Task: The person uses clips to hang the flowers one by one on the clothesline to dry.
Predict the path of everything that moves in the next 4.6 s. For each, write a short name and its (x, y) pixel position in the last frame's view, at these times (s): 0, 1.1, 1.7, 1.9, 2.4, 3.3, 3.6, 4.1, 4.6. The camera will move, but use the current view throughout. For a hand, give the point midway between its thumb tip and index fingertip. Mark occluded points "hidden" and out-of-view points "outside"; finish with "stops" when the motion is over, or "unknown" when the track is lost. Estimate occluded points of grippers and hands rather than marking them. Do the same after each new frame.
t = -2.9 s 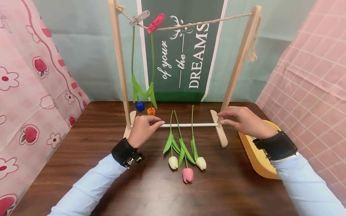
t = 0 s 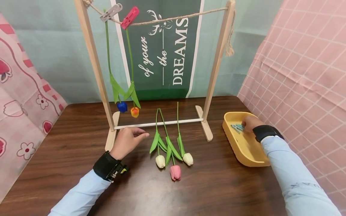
white tulip: (157, 137) (157, 137) (157, 137) (157, 137) (157, 137) (157, 137) (157, 138) (156, 135) (153, 129)
light blue clothespin: (240, 127) (248, 117) (237, 109) (230, 107) (213, 109) (194, 119) (192, 120) (188, 117) (183, 106)
left hand: (150, 135) (147, 132) (147, 131) (149, 131) (156, 130) (161, 132) (161, 132) (159, 128) (158, 121)
right hand: (250, 130) (256, 121) (243, 111) (237, 109) (219, 112) (199, 122) (198, 123) (194, 121) (189, 107)

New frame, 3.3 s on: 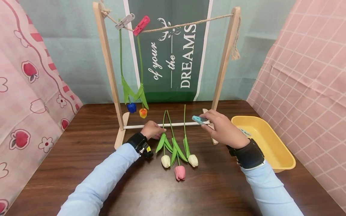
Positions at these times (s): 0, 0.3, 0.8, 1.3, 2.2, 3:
white tulip: (164, 137) (164, 138) (162, 135) (159, 129) (158, 110) (157, 84)
light blue clothespin: (199, 121) (198, 122) (194, 119) (189, 107) (189, 68) (181, 26)
left hand: (167, 133) (168, 133) (166, 129) (165, 121) (165, 108) (164, 86)
right hand: (204, 124) (203, 125) (199, 122) (195, 109) (198, 68) (191, 21)

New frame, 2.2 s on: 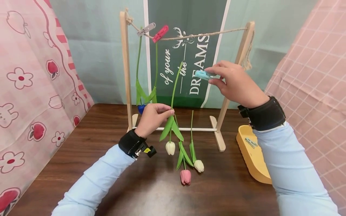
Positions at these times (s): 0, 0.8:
white tulip: (172, 113) (174, 88)
light blue clothespin: (204, 75) (200, 36)
left hand: (177, 112) (178, 90)
right hand: (212, 76) (210, 32)

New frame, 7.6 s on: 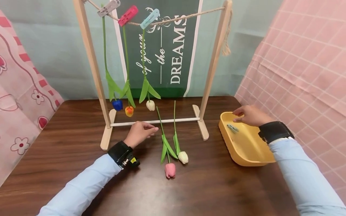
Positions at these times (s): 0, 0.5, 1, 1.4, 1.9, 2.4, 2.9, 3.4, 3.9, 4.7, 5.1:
pink tulip: (164, 141) (164, 141) (164, 141) (164, 141) (164, 141) (164, 141) (164, 141) (164, 140) (166, 140) (169, 132) (172, 123)
gray-blue clothespin: (232, 128) (232, 128) (231, 128) (231, 128) (237, 123) (236, 117) (228, 118) (218, 125) (214, 127) (214, 119) (214, 109)
left hand: (159, 130) (158, 133) (156, 134) (154, 135) (155, 133) (159, 130) (163, 130) (167, 132) (168, 131) (175, 123) (178, 117)
right hand: (238, 118) (242, 127) (239, 132) (240, 131) (245, 127) (244, 119) (236, 120) (226, 127) (222, 129) (223, 119) (223, 108)

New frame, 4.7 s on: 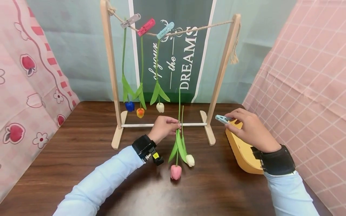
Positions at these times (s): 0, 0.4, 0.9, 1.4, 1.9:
pink tulip: (178, 134) (181, 125) (180, 105) (176, 91) (173, 84)
gray-blue clothespin: (223, 120) (223, 109) (223, 85) (214, 61) (205, 33)
left hand: (184, 125) (187, 119) (186, 103) (182, 88) (178, 81)
right hand: (230, 123) (231, 112) (231, 86) (224, 61) (215, 31)

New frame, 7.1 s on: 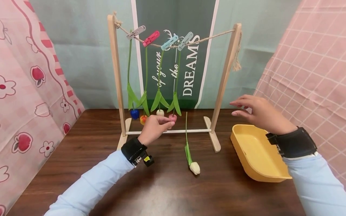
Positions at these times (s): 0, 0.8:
left hand: (177, 123) (181, 137)
right hand: (237, 110) (246, 125)

